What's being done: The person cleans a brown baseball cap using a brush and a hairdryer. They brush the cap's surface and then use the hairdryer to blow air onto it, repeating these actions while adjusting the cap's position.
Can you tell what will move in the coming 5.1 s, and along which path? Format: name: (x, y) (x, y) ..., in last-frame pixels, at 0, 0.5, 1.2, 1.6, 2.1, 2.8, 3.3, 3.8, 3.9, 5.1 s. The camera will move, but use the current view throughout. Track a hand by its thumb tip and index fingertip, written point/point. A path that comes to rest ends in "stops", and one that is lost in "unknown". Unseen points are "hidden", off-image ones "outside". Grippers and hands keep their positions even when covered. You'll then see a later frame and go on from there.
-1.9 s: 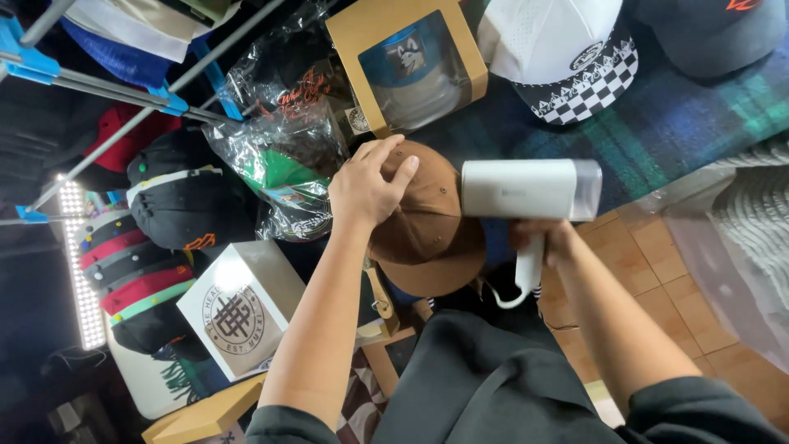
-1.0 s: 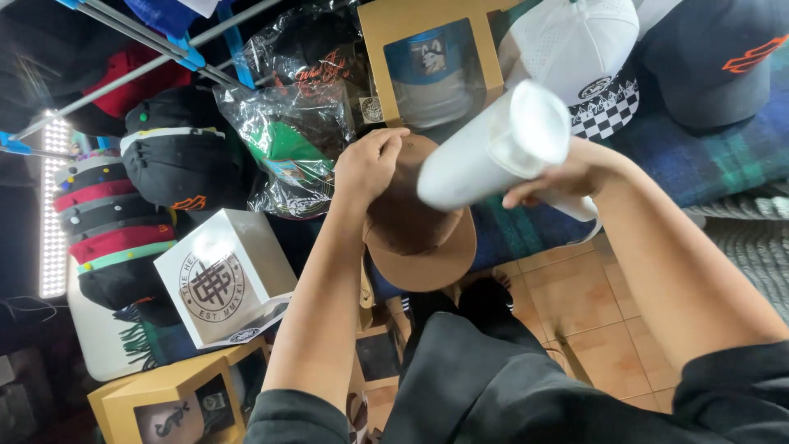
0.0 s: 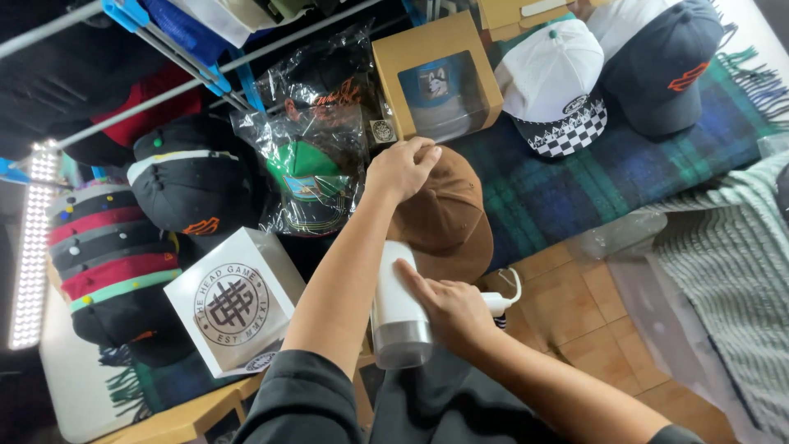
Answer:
white hairdryer-style steamer: (402, 306) (443, 312) (461, 284) (484, 291) (493, 313) (426, 323) (513, 302) (537, 243) (549, 214) (432, 87)
left hand: (436, 152)/(434, 147) (438, 148)/(435, 146) (440, 151)/(433, 148) (440, 151)/(431, 148) (437, 150)/(430, 146) (440, 148)/(432, 145) (437, 149)/(430, 147) (434, 146)/(425, 146) (432, 146)/(424, 147) (342, 217)/(365, 194)
right hand: (437, 304)/(397, 259) (460, 328)/(459, 278) (457, 306)/(471, 247) (485, 309)/(501, 248) (484, 333)/(503, 272) (433, 335)/(431, 284) (503, 327)/(524, 273) (533, 263)/(543, 236) (539, 245)/(547, 226) (454, 129)/(454, 118)

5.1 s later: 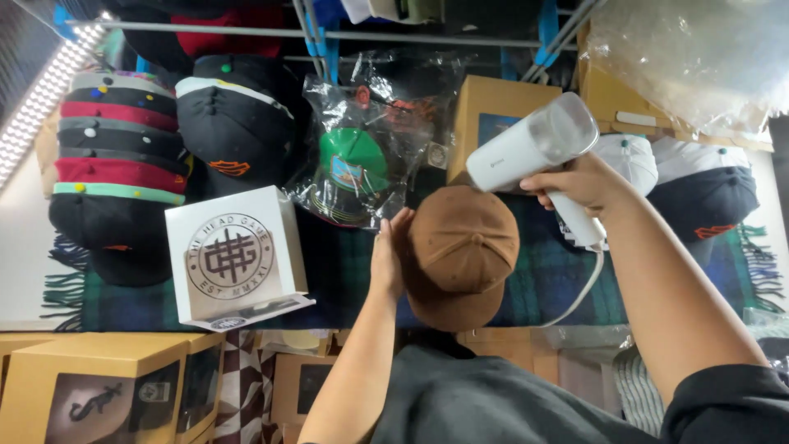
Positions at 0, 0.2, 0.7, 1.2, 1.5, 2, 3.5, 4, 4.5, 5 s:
brown baseball cap: (460, 255) (459, 256) (454, 275) (462, 252) (459, 260) (454, 260) (472, 255) (463, 257) (458, 260) (457, 263)
white hairdryer-style steamer: (536, 150) (494, 146) (435, 231) (428, 336) (504, 348) (568, 272) (553, 250) stops
left hand: (384, 222)/(409, 210) (367, 226)/(399, 214) (366, 235)/(400, 233) (390, 277)/(423, 284) (414, 291)/(428, 291) (430, 304)/(429, 296) (443, 247)/(428, 220) (460, 193)/(466, 186) (407, 256)/(412, 264) (416, 267)/(425, 275)
right hand: (527, 192)/(529, 182) (483, 195)/(492, 182) (439, 258)/(434, 200) (441, 369)/(432, 303) (503, 383)/(508, 316) (557, 291)/(555, 279) (504, 246)/(515, 215) (481, 202)/(480, 190) (506, 272)/(500, 268) (499, 281)/(497, 272)

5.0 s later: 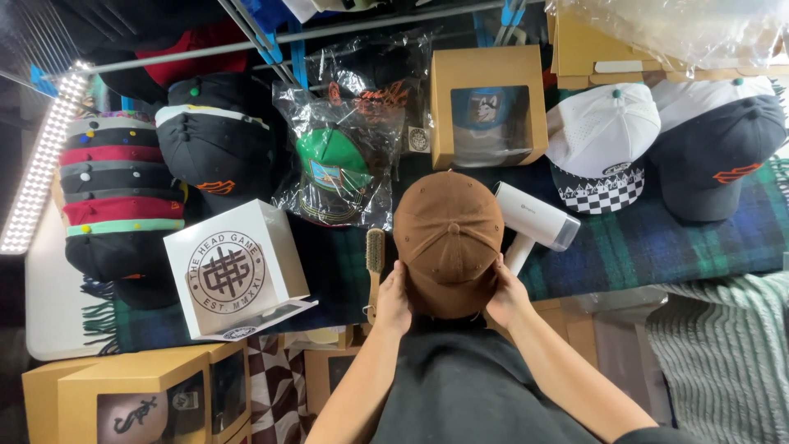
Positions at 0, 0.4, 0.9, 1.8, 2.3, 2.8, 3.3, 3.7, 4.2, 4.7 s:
left hand: (403, 255)/(415, 260) (405, 278)/(418, 279) (412, 288)/(422, 294) (412, 233)/(404, 210) (420, 180)/(434, 169) (393, 202)/(413, 180) (390, 205)/(403, 187) (399, 259)/(391, 238) (402, 262)/(401, 252) (392, 261)/(382, 246)
right hand: (496, 255)/(495, 245) (491, 271)/(478, 270) (484, 282)/(472, 288) (508, 218)/(506, 201) (473, 189)/(467, 171) (488, 193)/(469, 172) (504, 202)/(489, 188) (498, 247)/(500, 226) (495, 248)/(498, 230) (519, 253)/(536, 253)

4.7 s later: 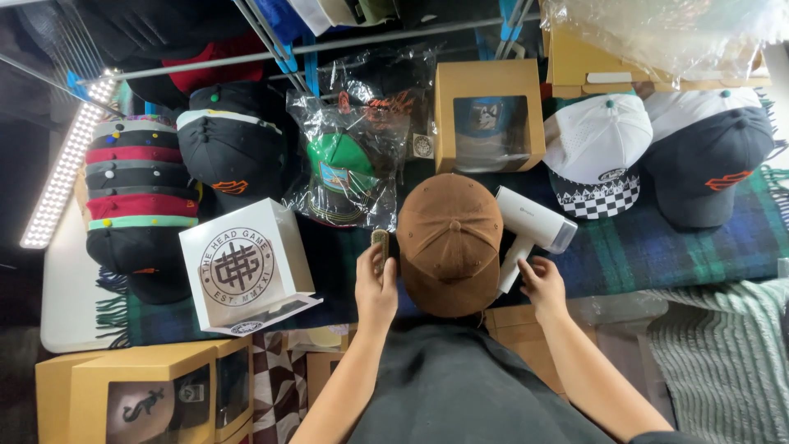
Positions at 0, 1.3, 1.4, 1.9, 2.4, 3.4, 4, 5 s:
brown baseball cap: (450, 244) (456, 246) (455, 243) (456, 244) (450, 245) (464, 233) (457, 234) (455, 242)
white hairdryer-style steamer: (534, 224) (568, 233) (569, 221) (549, 156) (474, 127) (403, 277) (438, 313) (463, 353)
left hand: (395, 260)/(386, 246) (458, 244)/(452, 208) (457, 242)/(449, 208) (427, 223)/(421, 197) (381, 223)/(394, 210) (370, 267)/(396, 262) (394, 276)/(417, 273) (397, 293)/(426, 282)
right hand: (518, 259)/(535, 260) (555, 274)/(567, 255) (555, 264)/(565, 245) (554, 204)/(569, 177) (489, 176)/(507, 134) (461, 291)/(448, 263) (482, 313)/(476, 292) (501, 359)/(491, 334)

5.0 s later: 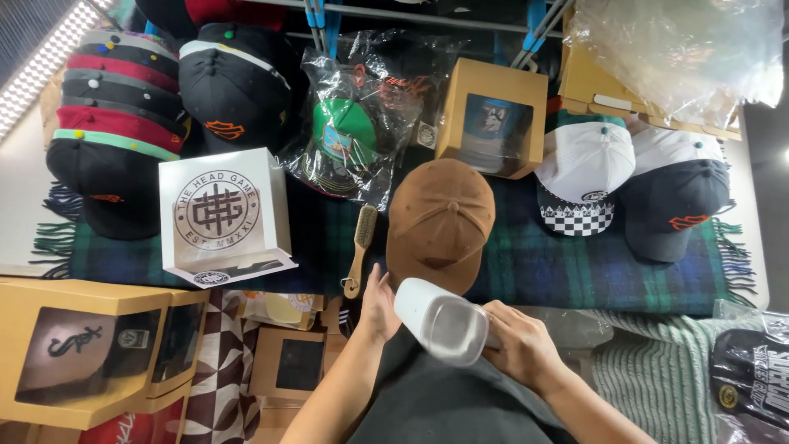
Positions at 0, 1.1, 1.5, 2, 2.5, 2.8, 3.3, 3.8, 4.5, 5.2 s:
white hairdryer-style steamer: (441, 321) (495, 322) (524, 290) (537, 227) (516, 222) stops
left hand: (376, 264)/(405, 261) (382, 267)/(406, 263) (383, 263)/(402, 261) (375, 254)/(403, 259) (386, 266)/(389, 266) (378, 234)/(374, 226) (393, 217)/(390, 200) (396, 221)/(392, 199) (398, 223)/(394, 192) (403, 229)/(395, 175)
right hand: (472, 337)/(467, 310) (511, 349)/(518, 321) (524, 331)/(530, 314) (519, 257)/(523, 254) (483, 260)/(496, 260) (496, 280)/(492, 272) (487, 225)/(490, 209) (489, 224)/(495, 206) (485, 227)/(490, 203) (508, 232)/(515, 190)

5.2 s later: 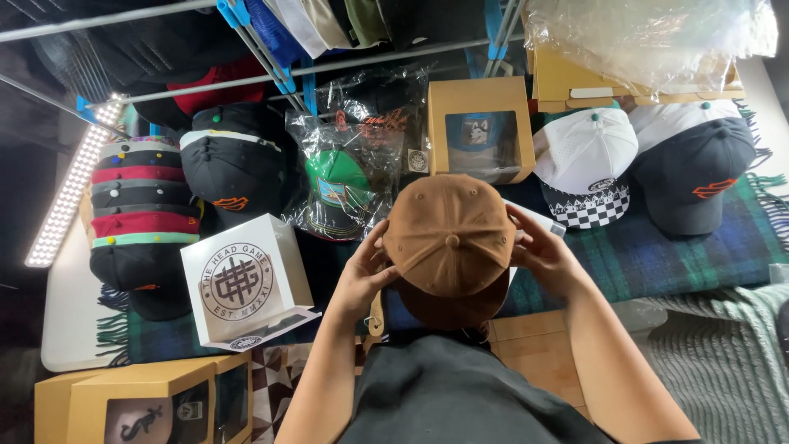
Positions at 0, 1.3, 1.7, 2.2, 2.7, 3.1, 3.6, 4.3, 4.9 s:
brown baseball cap: (450, 249) (470, 334) (453, 282) (452, 285) (448, 281) (448, 277) (449, 274) (448, 305) (429, 236)
left hand: (404, 272)/(386, 221) (413, 315)/(412, 308) (397, 262)/(395, 253) (395, 267)/(396, 269) (429, 262)/(394, 260) (443, 243)/(391, 249) (421, 236)/(388, 248) (389, 272)/(391, 267) (350, 213)/(381, 219)
right hand: (509, 253)/(508, 208) (527, 292)/(518, 294) (503, 237)/(496, 237) (501, 244)/(502, 246) (478, 252)/(495, 233) (464, 251)/(496, 223) (477, 226)/(485, 201) (511, 274)/(494, 267) (500, 231)/(489, 218)

